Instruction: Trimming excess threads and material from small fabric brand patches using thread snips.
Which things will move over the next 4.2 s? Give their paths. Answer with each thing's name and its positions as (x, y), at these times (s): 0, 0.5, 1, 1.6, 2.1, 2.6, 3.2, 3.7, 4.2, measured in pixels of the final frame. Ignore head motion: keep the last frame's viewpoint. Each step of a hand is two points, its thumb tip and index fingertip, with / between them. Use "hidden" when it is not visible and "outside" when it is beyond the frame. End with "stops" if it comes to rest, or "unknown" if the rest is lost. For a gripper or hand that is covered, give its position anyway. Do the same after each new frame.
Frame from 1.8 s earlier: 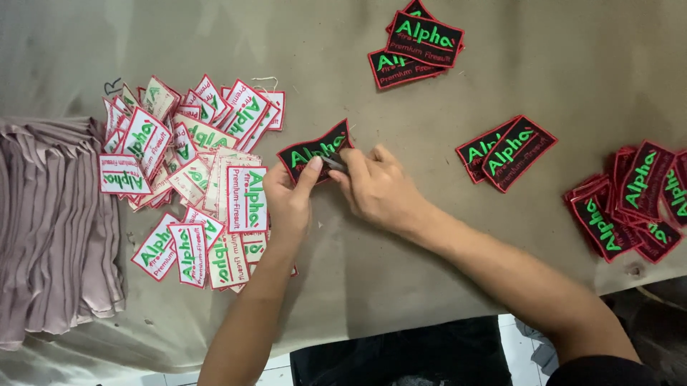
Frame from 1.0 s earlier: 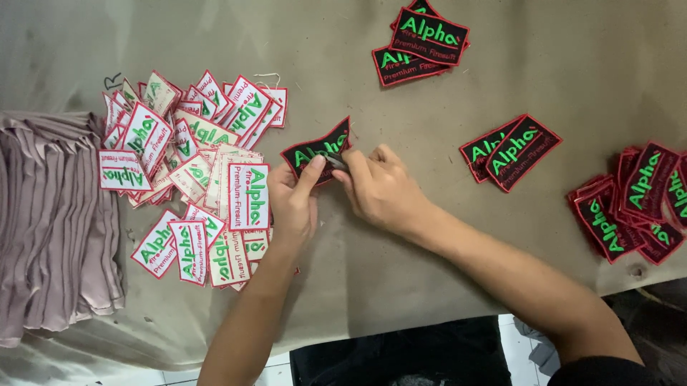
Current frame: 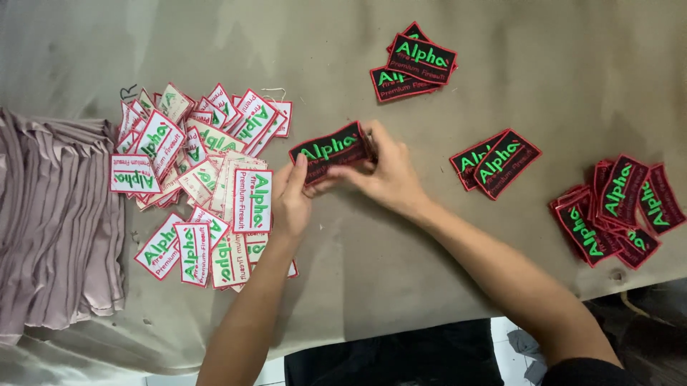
black Alpha patch with red border: (330, 152) (333, 148) (337, 148) (335, 146) (316, 136) (325, 141) (323, 143) (316, 136) (316, 136)
metal thread snips: (369, 144) (372, 141) (386, 140) (396, 134) (393, 115) (382, 150) (384, 136) (374, 144) (373, 142)
left hand: (302, 154)/(328, 160) (301, 153)/(331, 151) (309, 151)/(339, 155) (308, 151)/(338, 157) (287, 147)/(317, 150) (297, 149)/(325, 153) (295, 150)/(325, 153) stops
right hand: (328, 172)/(349, 140) (339, 159)/(353, 152) (344, 145)/(354, 145) (366, 126)/(366, 141) (391, 109)/(379, 136) (376, 123)/(368, 166) (387, 115)/(365, 145) (362, 151)/(369, 154) (363, 147)/(368, 147)

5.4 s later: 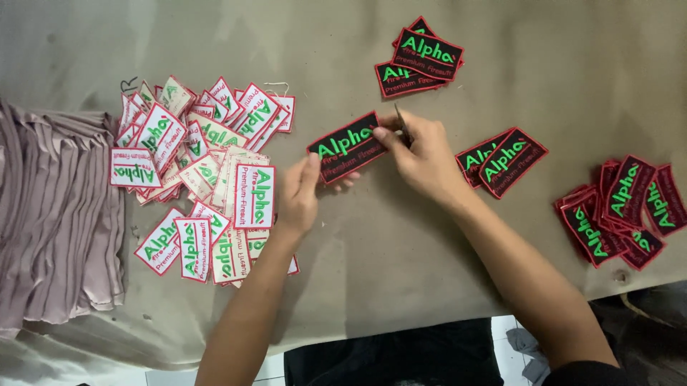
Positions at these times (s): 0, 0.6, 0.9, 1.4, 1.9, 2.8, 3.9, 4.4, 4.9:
black Alpha patch with red border: (348, 147) (349, 152) (347, 137) (345, 142) (344, 144) (342, 147) (337, 145) (336, 137) (338, 136)
metal thread snips: (404, 128) (405, 128) (374, 143) (355, 153) (351, 158) (347, 158) stops
left hand: (313, 153)/(345, 167) (312, 150)/(329, 184) (319, 152)/(335, 148) (319, 149)/(331, 156) (315, 150)/(329, 157) (318, 150)/(327, 156) (314, 150)/(320, 161) stops
right hand: (379, 129)/(374, 131) (380, 134)/(375, 134) (360, 155)/(374, 130) (354, 160)/(361, 150) (348, 164)/(354, 153) (346, 168)/(352, 158) (346, 167)/(349, 170) (345, 171)/(351, 158) (344, 172)/(349, 159)

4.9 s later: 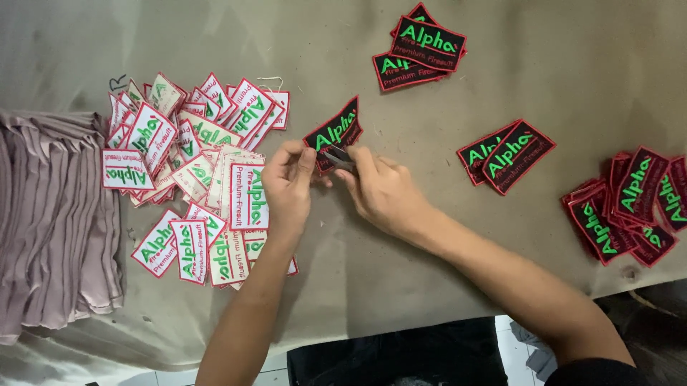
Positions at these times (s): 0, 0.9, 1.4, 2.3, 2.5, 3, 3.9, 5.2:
left hand: (310, 147)/(318, 155) (306, 150)/(319, 153) (312, 151)/(320, 152) (318, 157)/(327, 160) (317, 154)/(326, 155) (312, 155)/(318, 161) (312, 158)/(319, 165) (322, 156)/(330, 160)
right hand: (342, 170)/(346, 156) (339, 172)/(346, 159) (340, 173)/(345, 157) (339, 168)/(345, 163) (344, 169)/(345, 170) (338, 175)/(343, 167) (341, 169)/(347, 169) (352, 160)/(356, 153)

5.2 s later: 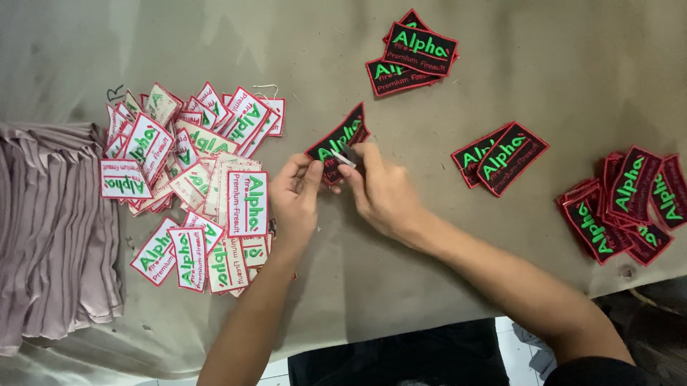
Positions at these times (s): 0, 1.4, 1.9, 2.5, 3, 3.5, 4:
black Alpha patch with red border: (340, 142) (336, 141) (346, 148) (361, 163) (473, 56) stops
black Alpha patch with red border: (511, 159) (511, 159) (511, 159) (511, 159) (511, 159) (502, 151) (405, 128)
metal thread snips: (348, 160) (333, 170) (390, 132) (403, 138) (526, 64) (527, 104) (452, 107)
left hand: (317, 162)/(326, 165) (315, 160)/(327, 148) (318, 161)/(325, 158) (354, 176)/(342, 160) (333, 148)/(344, 157) (333, 144)/(342, 155) (342, 157)/(342, 132)
right hand: (348, 166)/(352, 158) (340, 176)/(343, 176) (365, 140)/(381, 106) (377, 142)/(390, 143) (507, 72)/(523, 67) (509, 137)/(523, 118) (422, 125)/(431, 118)

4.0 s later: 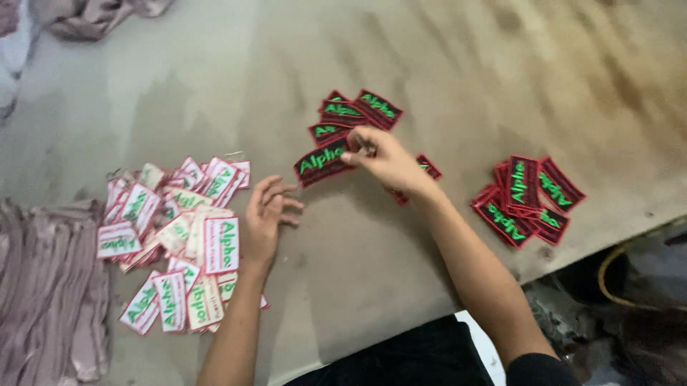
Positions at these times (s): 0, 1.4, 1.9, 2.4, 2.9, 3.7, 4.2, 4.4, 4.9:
black Alpha patch with red border: (325, 162) (278, 193) (281, 200) (282, 188) (284, 195) (277, 200) (280, 189) stops
metal thread snips: (364, 143) (301, 187) (296, 192) (300, 191) (298, 196) stops
left hand: (280, 193)/(281, 176) (263, 195)/(274, 188) (278, 199)/(285, 187) (273, 194)/(279, 186) (275, 197)/(286, 196) (277, 201)/(284, 198) (270, 196)/(277, 194) (271, 196)/(279, 198) (270, 195)/(281, 202)
right hand: (344, 160)/(350, 154) (303, 197)/(307, 184) (299, 199)/(302, 195) (303, 199)/(303, 187) (300, 204)/(301, 189) (299, 203)/(303, 199) stops

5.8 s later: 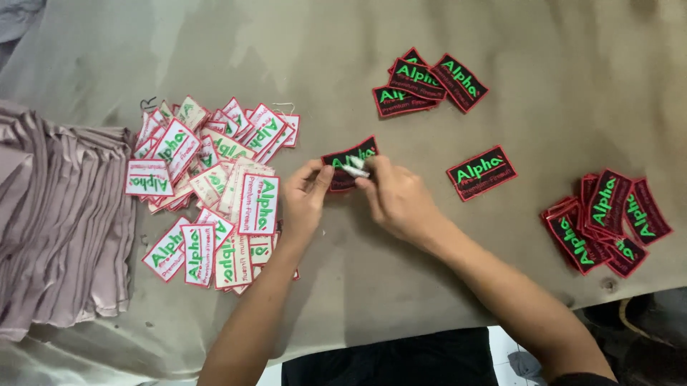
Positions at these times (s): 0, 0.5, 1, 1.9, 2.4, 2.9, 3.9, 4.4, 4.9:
black Alpha patch with red border: (351, 165) (344, 167) (354, 168) (368, 163) (379, 162) (395, 148) (389, 146) (375, 136) (374, 136)
metal thread snips: (361, 169) (348, 179) (394, 154) (408, 131) (423, 130) (440, 126) (434, 130) (376, 150) (375, 152)
right hand: (358, 182)/(367, 168) (352, 186)/(357, 182) (369, 160)/(389, 135) (380, 147)/(384, 144) (390, 143)/(394, 140) (406, 133)/(410, 130) (404, 127)/(412, 124) (374, 163)/(382, 146) (376, 160)/(380, 148)

